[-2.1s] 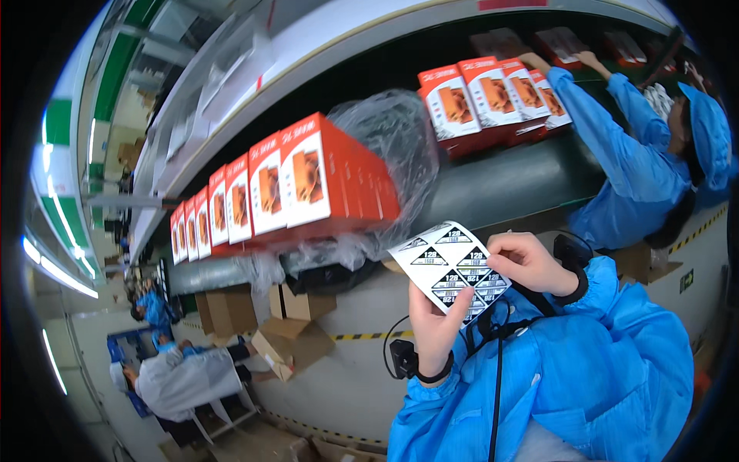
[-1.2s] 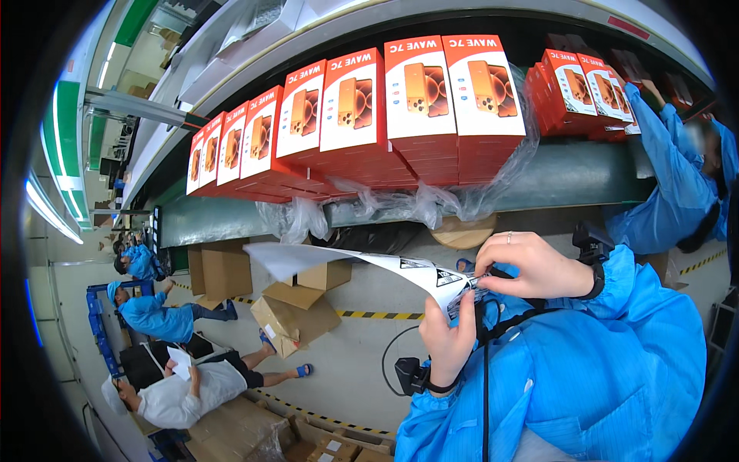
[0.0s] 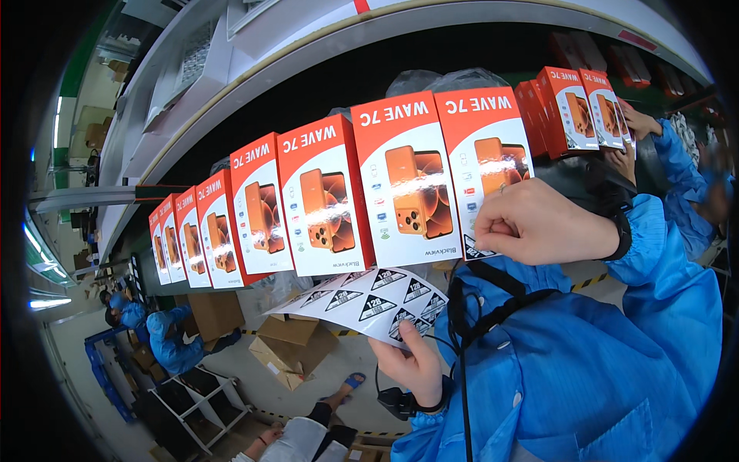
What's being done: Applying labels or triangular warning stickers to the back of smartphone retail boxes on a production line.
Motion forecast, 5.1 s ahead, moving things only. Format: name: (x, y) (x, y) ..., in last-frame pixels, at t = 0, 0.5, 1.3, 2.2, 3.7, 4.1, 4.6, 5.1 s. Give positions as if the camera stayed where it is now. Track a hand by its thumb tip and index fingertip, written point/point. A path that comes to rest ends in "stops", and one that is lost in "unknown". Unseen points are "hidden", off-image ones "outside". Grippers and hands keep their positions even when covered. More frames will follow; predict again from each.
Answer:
white sheet of triangular stickers: (369, 300) (363, 312) (332, 371) (322, 311) (305, 322) (261, 337) (270, 319) (271, 309)
black triangular sticker: hidden hidden (386, 359) (388, 256) stops
black triangular sticker: hidden hidden hidden hidden (331, 335) (309, 339) (297, 290) (302, 268)
left hand: (402, 324)/(379, 311) (399, 333)/(368, 322) (397, 361)/(390, 352) (350, 327)/(341, 321) (349, 344)/(314, 322) (338, 343)/(308, 328) (282, 330)/(280, 321) (286, 322)/(284, 312)
right hand: (488, 243)/(492, 239) (485, 242)/(493, 216) (410, 369)/(398, 359) (407, 257)/(416, 251) (359, 341)/(357, 325) (335, 349)/(327, 337) (321, 293)/(327, 282) (324, 264)/(332, 264)

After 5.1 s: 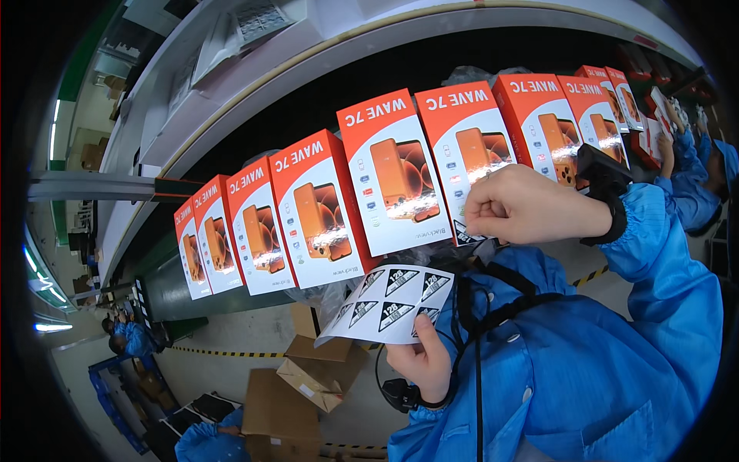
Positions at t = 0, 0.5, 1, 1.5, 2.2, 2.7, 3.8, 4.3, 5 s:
white sheet of triangular stickers: (390, 304) (391, 304) (405, 295) (359, 322) (356, 337) (351, 315) (357, 328) (451, 346) (404, 342)
black triangular sticker: hidden hidden hidden (404, 345) (385, 343) (384, 244) (376, 244) stops
left hand: (416, 316)/(406, 306) (416, 318)/(404, 307) (433, 337)/(420, 319) (410, 346)/(399, 334) (395, 340)/(386, 317) (366, 324)/(355, 305) (356, 343)/(348, 318) (419, 364)/(407, 349) (413, 353)/(407, 345)
right hand: (483, 229)/(487, 230) (476, 227)/(494, 211) (458, 300)/(463, 280) (425, 356)/(420, 345) (426, 359)/(420, 352) (397, 238)/(408, 237) (406, 319)/(423, 292) (471, 328)/(471, 318) (426, 354)/(413, 345)

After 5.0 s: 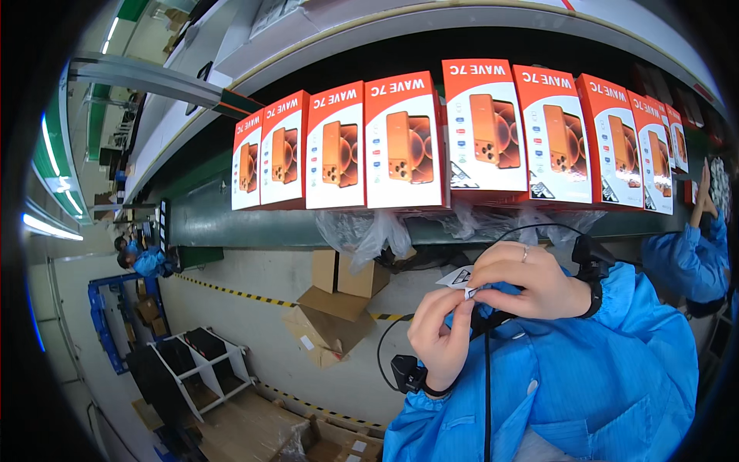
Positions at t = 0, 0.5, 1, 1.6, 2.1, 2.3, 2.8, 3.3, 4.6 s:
white sheet of triangular stickers: (462, 283) (373, 258) (353, 248) (351, 246) (351, 258) (349, 264) (325, 273) (306, 254) (307, 260)
black triangular sticker: (471, 293) (385, 258) (381, 203) (385, 204) (381, 197) stops
black triangular sticker: hidden hidden hidden hidden hidden hidden (326, 273) (313, 267) (322, 199)
left hand: (464, 299)/(460, 289) (399, 278)/(390, 264) (349, 264)/(345, 257) (344, 260)/(336, 253) (348, 279)/(329, 265) (350, 283)/(327, 265) (340, 286)/(323, 277) (306, 260)/(302, 255) (301, 271)/(295, 261)
right hand: (481, 299)/(475, 283) (395, 270)/(395, 256) (394, 204)/(402, 201) (398, 204)/(405, 202) (369, 255)/(384, 229) (366, 264)/(370, 246) (340, 281)/(335, 264) (321, 272)/(319, 262) (321, 264)/(336, 244)

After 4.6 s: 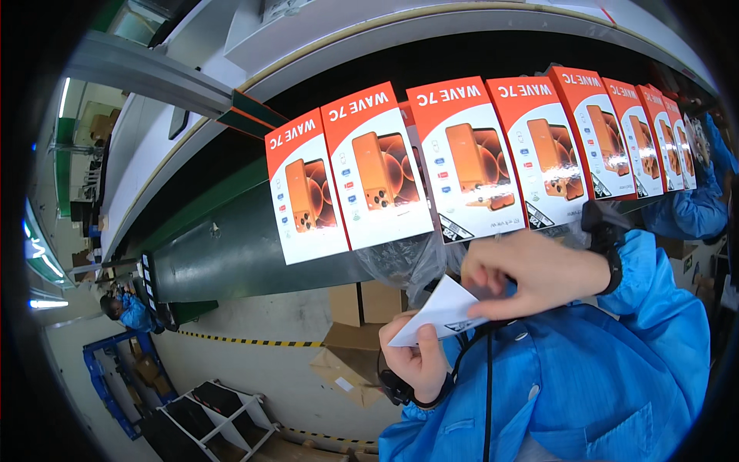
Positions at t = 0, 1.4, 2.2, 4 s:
white sheet of triangular stickers: (441, 313) (349, 320) (342, 300) (280, 295)
black triangular sticker: hidden (373, 277) (369, 240) hidden
left hand: (424, 328)/(406, 317) (348, 330)/(339, 323) (338, 312)/(326, 298) (292, 306)/(286, 300)
right hand: (478, 314)/(491, 284) (387, 281)/(394, 273) (382, 238)/(391, 235) (302, 253)/(313, 249)

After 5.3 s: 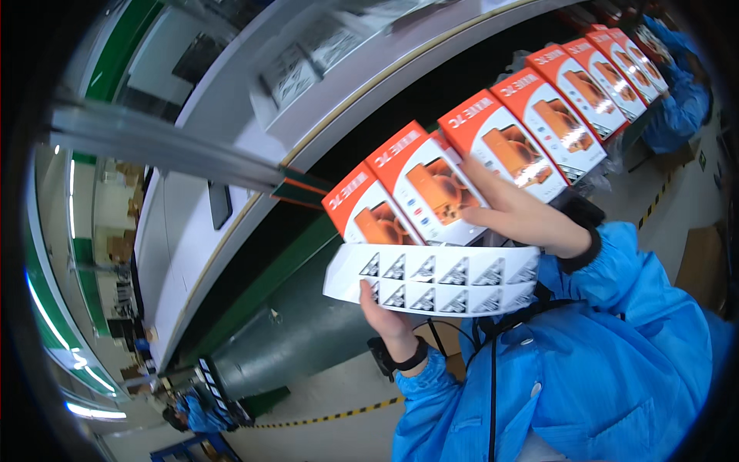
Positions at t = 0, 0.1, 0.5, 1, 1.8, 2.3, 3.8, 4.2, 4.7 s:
white sheet of triangular stickers: (430, 280) (427, 282) (547, 234) (579, 220) (505, 96) (607, 31) (611, 149) (559, 83) (552, 46)
orange and white phone box: (369, 217) (370, 214) (511, 131) (578, 90) (572, 58) (630, 31) (637, 124) (644, 115) (646, 117)
orange and white phone box: (427, 185) (430, 189) (560, 107) (617, 84) (599, 51) (642, 26) (647, 114) (651, 108) (654, 112)
black triangular sticker: hidden hidden (579, 166) (615, 164) (593, 97) (655, 59) (659, 143) hidden hidden
black triangular sticker: hidden hidden hidden hidden (587, 118) (648, 72) (651, 153) hidden hidden
left hand: (359, 282)/(370, 258) (357, 284)/(365, 260) (492, 211)/(493, 193) (557, 180)/(532, 135) (553, 102)/(539, 92) (631, 60)/(609, 50) (625, 140)/(624, 142) (580, 101)/(579, 99) (582, 88)/(584, 91)
right hand: (465, 218)/(450, 160) (456, 226)/(446, 162) (606, 118)/(581, 96) (654, 103)/(605, 60) (631, 52)/(602, 54) (672, 39)/(652, 29) (657, 98)/(647, 103) stops

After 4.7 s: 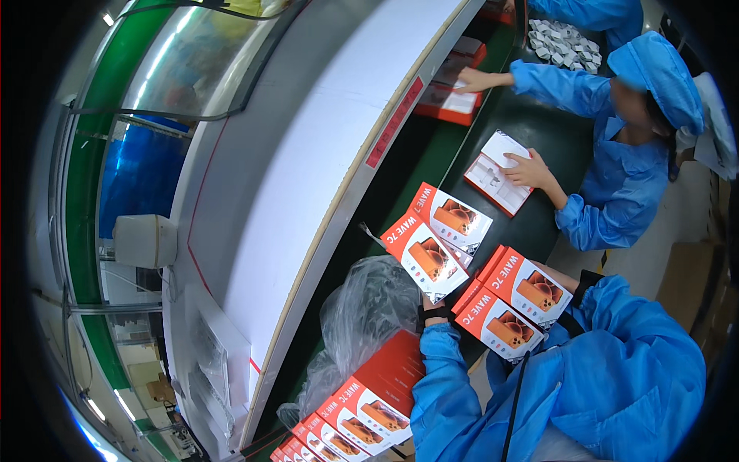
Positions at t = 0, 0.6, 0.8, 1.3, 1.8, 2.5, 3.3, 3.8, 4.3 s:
white sheet of triangular stickers: (372, 234) (420, 267) (454, 343) hidden hidden hidden hidden (363, 345) (427, 416)
orange and white phone box: (499, 325) (505, 321) (497, 327) (463, 351) (437, 332) (415, 293) (408, 253) (404, 273) (404, 273)
orange and white phone box: (529, 288) (534, 284) (527, 289) (484, 313) (450, 289) (434, 254) (427, 219) (423, 243) (423, 243)
left hand: (420, 281)/(429, 271) (430, 302)/(438, 288) (464, 324)/(477, 312) (455, 347)/(470, 333) (431, 332)/(445, 317) (402, 306)/(415, 294) (398, 266)/(410, 255) (372, 353)/(364, 346) (448, 421)/(430, 418)
right hand: (530, 267)/(518, 262) (534, 281)/(526, 285) (522, 282)/(513, 288) (482, 290)/(470, 288) (474, 269)/(467, 278) (479, 260)/(468, 260) (507, 288)/(497, 284) (504, 305)/(495, 305) (449, 413)/(449, 410)

